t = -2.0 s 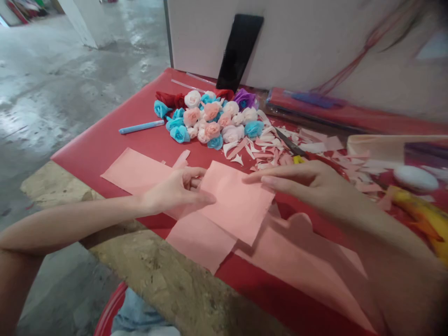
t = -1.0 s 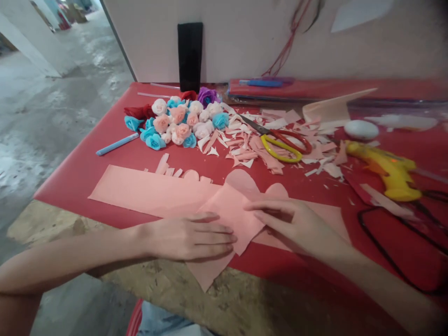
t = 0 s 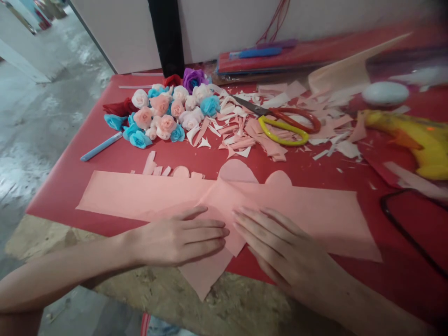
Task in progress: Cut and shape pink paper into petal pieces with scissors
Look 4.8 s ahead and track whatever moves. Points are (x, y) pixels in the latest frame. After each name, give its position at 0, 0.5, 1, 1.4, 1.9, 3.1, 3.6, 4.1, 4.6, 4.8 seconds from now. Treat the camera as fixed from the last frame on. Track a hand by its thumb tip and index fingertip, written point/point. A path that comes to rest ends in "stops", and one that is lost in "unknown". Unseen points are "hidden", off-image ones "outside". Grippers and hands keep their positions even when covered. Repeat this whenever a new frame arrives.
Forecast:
folded pink paper sheet: (221, 215) (227, 220) (229, 223) (234, 233) (237, 229) (217, 254) (231, 234) (224, 224) stops
left hand: (206, 246)/(224, 244) (204, 244)/(223, 241) (208, 244)/(223, 241) (224, 224)/(237, 215) (229, 219)/(248, 195) (255, 239)/(272, 217) (238, 229)/(246, 185) (215, 211)/(224, 182) (209, 207)/(236, 188) (205, 201)/(233, 199)
right hand: (262, 244)/(234, 228) (261, 268)/(236, 258) (250, 267)/(231, 258) (253, 265)/(225, 245) (247, 267)/(235, 264) (248, 267)/(230, 255) (245, 268)/(227, 252) (248, 266)/(233, 260) (225, 276)/(204, 251) (228, 267)/(208, 250)

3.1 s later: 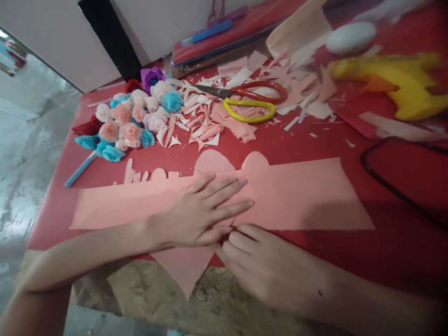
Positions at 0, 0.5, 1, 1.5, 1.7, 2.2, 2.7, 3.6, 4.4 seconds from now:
folded pink paper sheet: (199, 252) (213, 229) (206, 220) (197, 219) (197, 219) (204, 175) (183, 175) (179, 226) (190, 203)
left hand: (232, 229)/(250, 202) (216, 223)/(219, 176) (195, 209)/(200, 177) (176, 209)/(202, 183) (170, 204)/(201, 194) (183, 203)/(193, 188) (164, 167)/(157, 174) (32, 124)/(144, 180) (178, 203)/(117, 218)
right hand: (231, 259)/(218, 249) (231, 260)/(213, 247) (235, 257)/(222, 254) (205, 274)/(188, 252) (206, 265)/(190, 250) (214, 146)/(216, 164) (198, 157)/(215, 168) (208, 182)/(222, 185) (210, 172)/(204, 170)

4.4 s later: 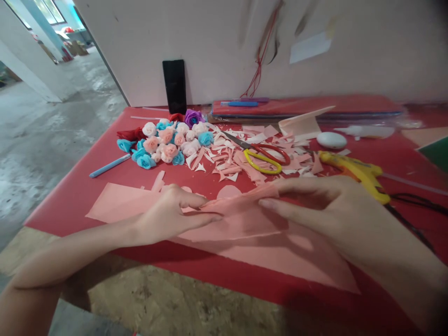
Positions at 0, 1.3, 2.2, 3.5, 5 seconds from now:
folded pink paper sheet: (238, 217) (244, 216) (241, 216) (256, 196) (241, 175)
left hand: (219, 216)/(179, 214) (246, 207)/(225, 213) (238, 187)/(229, 198) (226, 182)/(229, 184) (232, 175)/(231, 178)
right hand: (258, 200)/(250, 198) (241, 213)/(230, 205) (246, 200)/(242, 202) (285, 154)/(265, 168) (265, 174)/(283, 201)

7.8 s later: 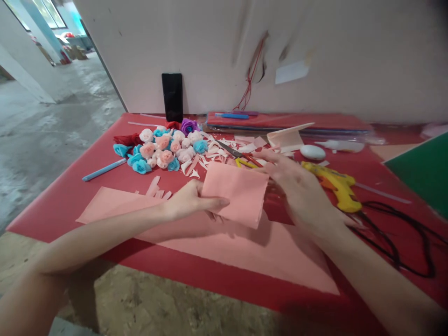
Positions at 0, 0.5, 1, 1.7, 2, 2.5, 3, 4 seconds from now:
folded pink paper sheet: (235, 193) (241, 184) (243, 184) (241, 186) (241, 187) (243, 171) (240, 172) (230, 225)
left hand: (230, 204)/(223, 213) (228, 193)/(223, 198) (226, 185)/(220, 209) (229, 186)/(212, 213) (229, 188)/(215, 207) (215, 175)/(217, 178) (217, 176)/(211, 133) (233, 204)/(204, 210)
right hand: (259, 165)/(249, 157) (254, 171)/(251, 176) (256, 170)/(258, 176) (250, 174)/(252, 185) (255, 171)/(247, 180) (260, 167)/(255, 172) (259, 172)/(255, 177) (233, 197)/(228, 200)

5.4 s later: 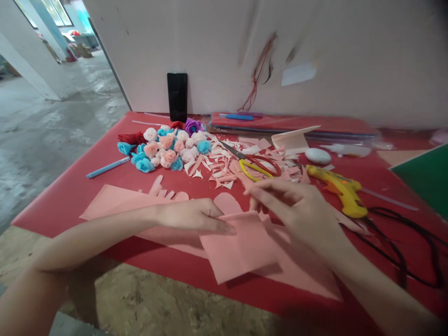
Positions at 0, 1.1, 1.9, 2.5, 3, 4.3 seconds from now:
folded pink paper sheet: (239, 245) (244, 197) (232, 215) (237, 184) (230, 266) (255, 212)
left hand: (240, 234)/(207, 234) (240, 204)/(230, 200) (230, 203)/(217, 205) (223, 176)/(218, 187) (228, 242)/(221, 251) (218, 199)/(207, 203)
right hand: (249, 188)/(249, 204) (260, 181)/(256, 183) (237, 202)/(245, 212) (249, 186)/(250, 192) (225, 237)/(237, 250) (261, 193)/(260, 200)

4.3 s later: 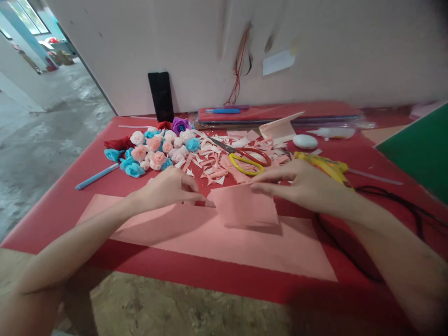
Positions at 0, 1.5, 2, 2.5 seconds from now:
folded pink paper sheet: (245, 205) (214, 210) (196, 168) (180, 132)
scissors with red and yellow handles: (238, 155) (234, 153) (239, 148) (272, 158)
left hand: (208, 197)/(199, 202) (204, 210)/(207, 199) unknown
right hand: (248, 186)/(250, 193) (236, 158)/(239, 153) (238, 146)/(240, 141) (253, 164)/(246, 163)

